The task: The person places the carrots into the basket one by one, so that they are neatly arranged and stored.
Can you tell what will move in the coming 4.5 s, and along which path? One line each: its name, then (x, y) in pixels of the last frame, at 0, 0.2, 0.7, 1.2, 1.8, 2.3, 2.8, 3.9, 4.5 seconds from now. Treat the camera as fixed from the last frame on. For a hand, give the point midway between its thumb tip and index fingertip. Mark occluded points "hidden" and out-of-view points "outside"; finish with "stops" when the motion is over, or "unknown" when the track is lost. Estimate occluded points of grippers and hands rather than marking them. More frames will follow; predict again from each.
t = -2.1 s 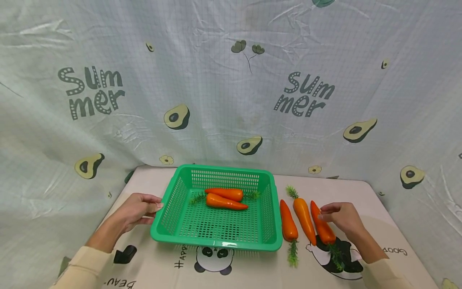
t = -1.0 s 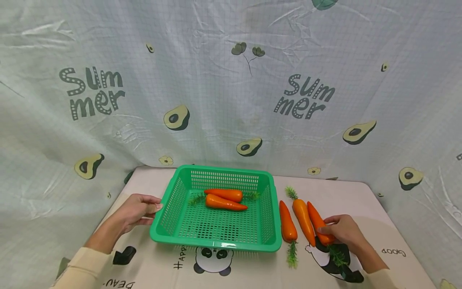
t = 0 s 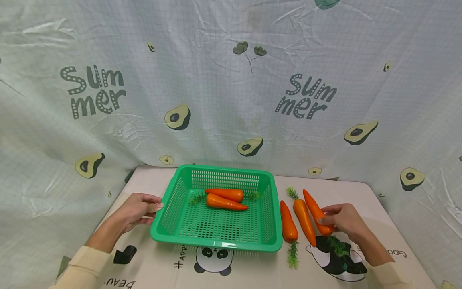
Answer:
orange carrot with green top: (317, 214) (314, 211) (307, 206) (299, 203) (289, 201) (276, 197) (266, 199) (242, 202) (234, 206)
right hand: (316, 216) (314, 214) (308, 209) (299, 206) (289, 204) (277, 201) (265, 202) (244, 206) (236, 207)

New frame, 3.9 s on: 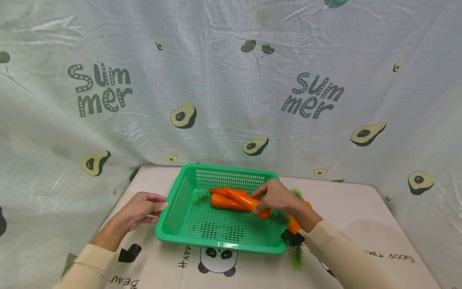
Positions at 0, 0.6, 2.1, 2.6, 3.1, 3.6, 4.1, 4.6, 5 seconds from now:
orange carrot with green top: (248, 202) (239, 206) (233, 212) stops
right hand: (249, 206) (240, 208) (235, 212) (237, 213) (241, 205) (263, 191) (284, 193) (295, 199) (304, 205)

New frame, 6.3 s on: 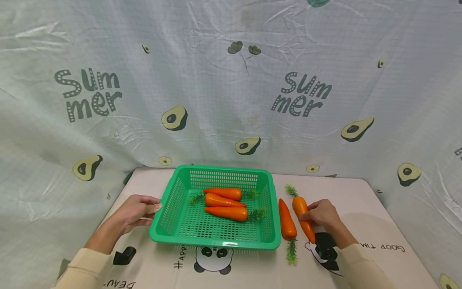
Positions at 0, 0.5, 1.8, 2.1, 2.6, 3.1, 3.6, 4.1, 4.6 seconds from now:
light orange carrot with green top: (303, 216) (303, 211) (291, 197) (285, 198) (274, 197) (261, 199) (248, 198) (236, 203) (228, 209)
right hand: (302, 213) (301, 209) (287, 195) (282, 194) (271, 195) (257, 197) (244, 197) (232, 203) (226, 209)

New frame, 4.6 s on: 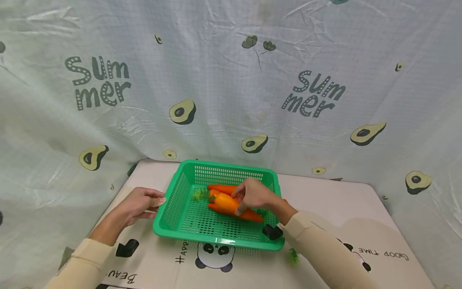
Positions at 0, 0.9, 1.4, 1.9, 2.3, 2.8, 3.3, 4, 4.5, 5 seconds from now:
light orange carrot with green top: (234, 207) (231, 213) (230, 214) (228, 219) stops
orange carrot with green top: (299, 221) (299, 221) (299, 221) (299, 221) (299, 221) (299, 221) (299, 221) (299, 221) (312, 226) (322, 224)
right hand: (231, 207) (226, 212) (226, 214) (226, 216) (230, 203) (255, 190) (288, 200) (289, 219) (285, 220) (289, 217)

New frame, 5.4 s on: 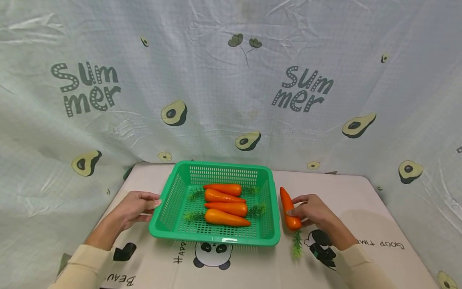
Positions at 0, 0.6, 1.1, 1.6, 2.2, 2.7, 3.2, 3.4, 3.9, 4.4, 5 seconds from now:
orange carrot with green top: (289, 210) (286, 203) (282, 196) (261, 187) (242, 184) (236, 193) (228, 197) (225, 199) (217, 205) (214, 208) (214, 216)
right hand: (286, 208) (287, 203) (285, 198) (277, 195) (262, 196) (252, 199) (240, 200) (235, 200) (226, 208) (223, 210) (220, 217)

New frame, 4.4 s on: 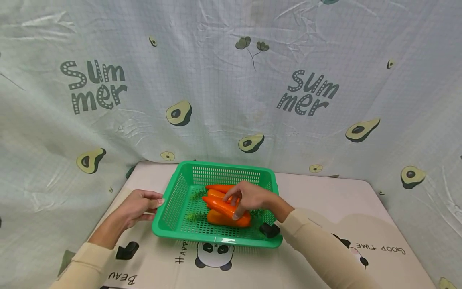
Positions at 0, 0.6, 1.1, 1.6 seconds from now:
orange carrot with green top: (227, 210) (226, 218) (227, 222) (227, 225)
right hand: (226, 211) (223, 217) (224, 220) (225, 224)

